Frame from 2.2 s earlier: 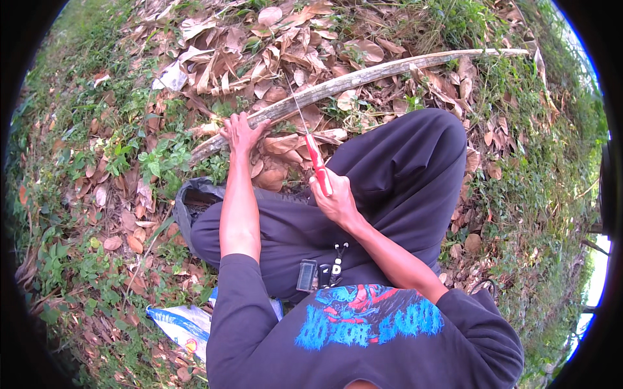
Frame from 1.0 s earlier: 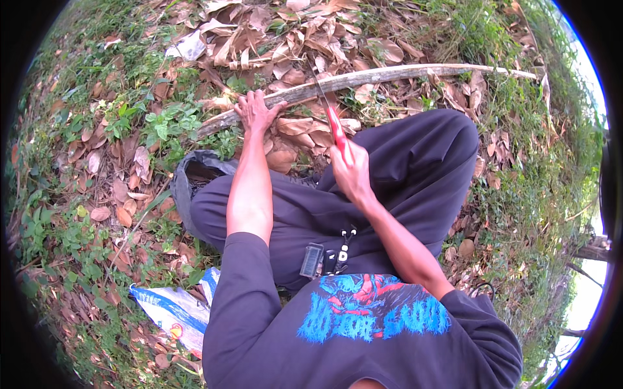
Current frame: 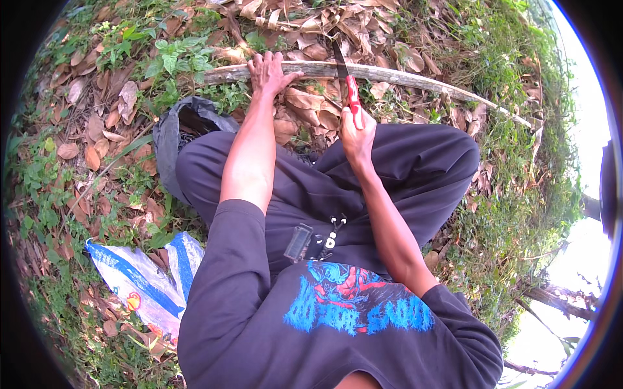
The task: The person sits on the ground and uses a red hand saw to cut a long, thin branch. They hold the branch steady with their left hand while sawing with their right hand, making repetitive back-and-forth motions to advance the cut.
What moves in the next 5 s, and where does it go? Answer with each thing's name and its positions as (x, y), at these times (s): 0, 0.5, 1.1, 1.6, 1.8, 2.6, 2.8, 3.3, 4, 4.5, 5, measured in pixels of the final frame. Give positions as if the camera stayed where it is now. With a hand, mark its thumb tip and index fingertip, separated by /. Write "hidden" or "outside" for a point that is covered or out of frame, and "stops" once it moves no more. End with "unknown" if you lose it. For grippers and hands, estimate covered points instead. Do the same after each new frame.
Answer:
red-handled hand saw: (351, 87) (355, 102) (351, 100) (345, 113) (340, 103) (354, 132) (351, 108) (352, 128) (354, 111) (353, 104) (346, 85)
right hand: (345, 113)/(345, 125) (348, 131)/(347, 144) (343, 130)/(345, 142) (335, 141)/(337, 152) (331, 131)/(332, 143) (345, 162)/(347, 173) (344, 137)/(345, 149) (343, 159)/(345, 171) (345, 145)/(346, 157) (345, 133)/(344, 146) (335, 114)/(337, 127)

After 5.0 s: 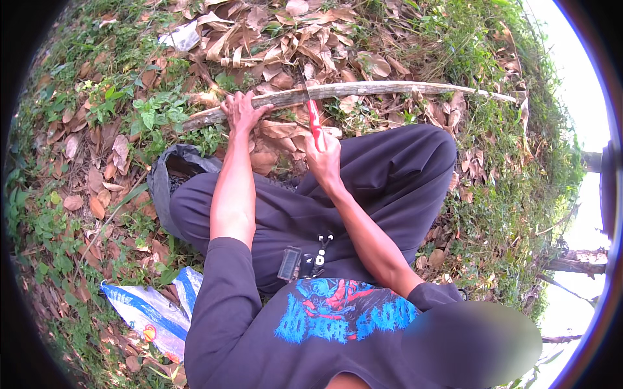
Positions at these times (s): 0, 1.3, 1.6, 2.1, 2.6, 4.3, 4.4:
red-handled hand saw: (312, 109) (315, 146) (314, 146) (314, 147) (317, 143) (325, 140) (324, 144)
right hand: (307, 138)/(311, 151) (309, 178)/(315, 187) (308, 179)/(315, 187) (308, 178)/(315, 187) (313, 173)/(318, 182) (321, 173)/(325, 184) (322, 175)/(325, 187)

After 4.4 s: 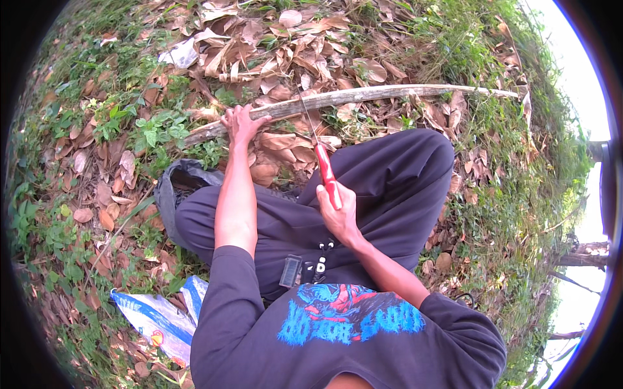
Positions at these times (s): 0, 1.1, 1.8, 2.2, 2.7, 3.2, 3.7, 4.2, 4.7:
red-handled hand saw: (321, 154) (319, 147) (319, 142) (311, 151) (315, 150) (315, 148) (321, 147) (310, 122) (309, 131)
right hand: (320, 184)/(324, 195) (319, 178)/(323, 188) (318, 171)/(322, 180) (310, 179)/(314, 188) (314, 176)/(318, 186) (314, 173)/(318, 183) (320, 177)/(323, 189) (310, 154)/(315, 165) (309, 162)/(314, 173)

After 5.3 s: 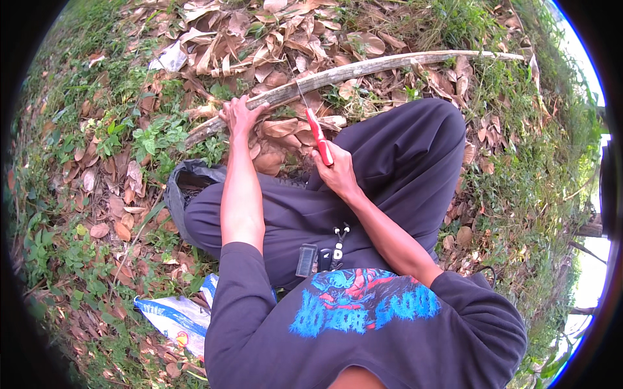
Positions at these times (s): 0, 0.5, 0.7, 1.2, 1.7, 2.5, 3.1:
red-handled hand saw: (311, 119) (304, 115) (303, 113) (305, 118) (309, 106) (315, 134) (315, 111)
right hand: (313, 152)/(314, 145) (298, 153)/(305, 157) (297, 152)/(303, 158) (306, 151)/(313, 157) (309, 143)/(314, 149) (316, 172)/(322, 178) (322, 142)/(329, 151)

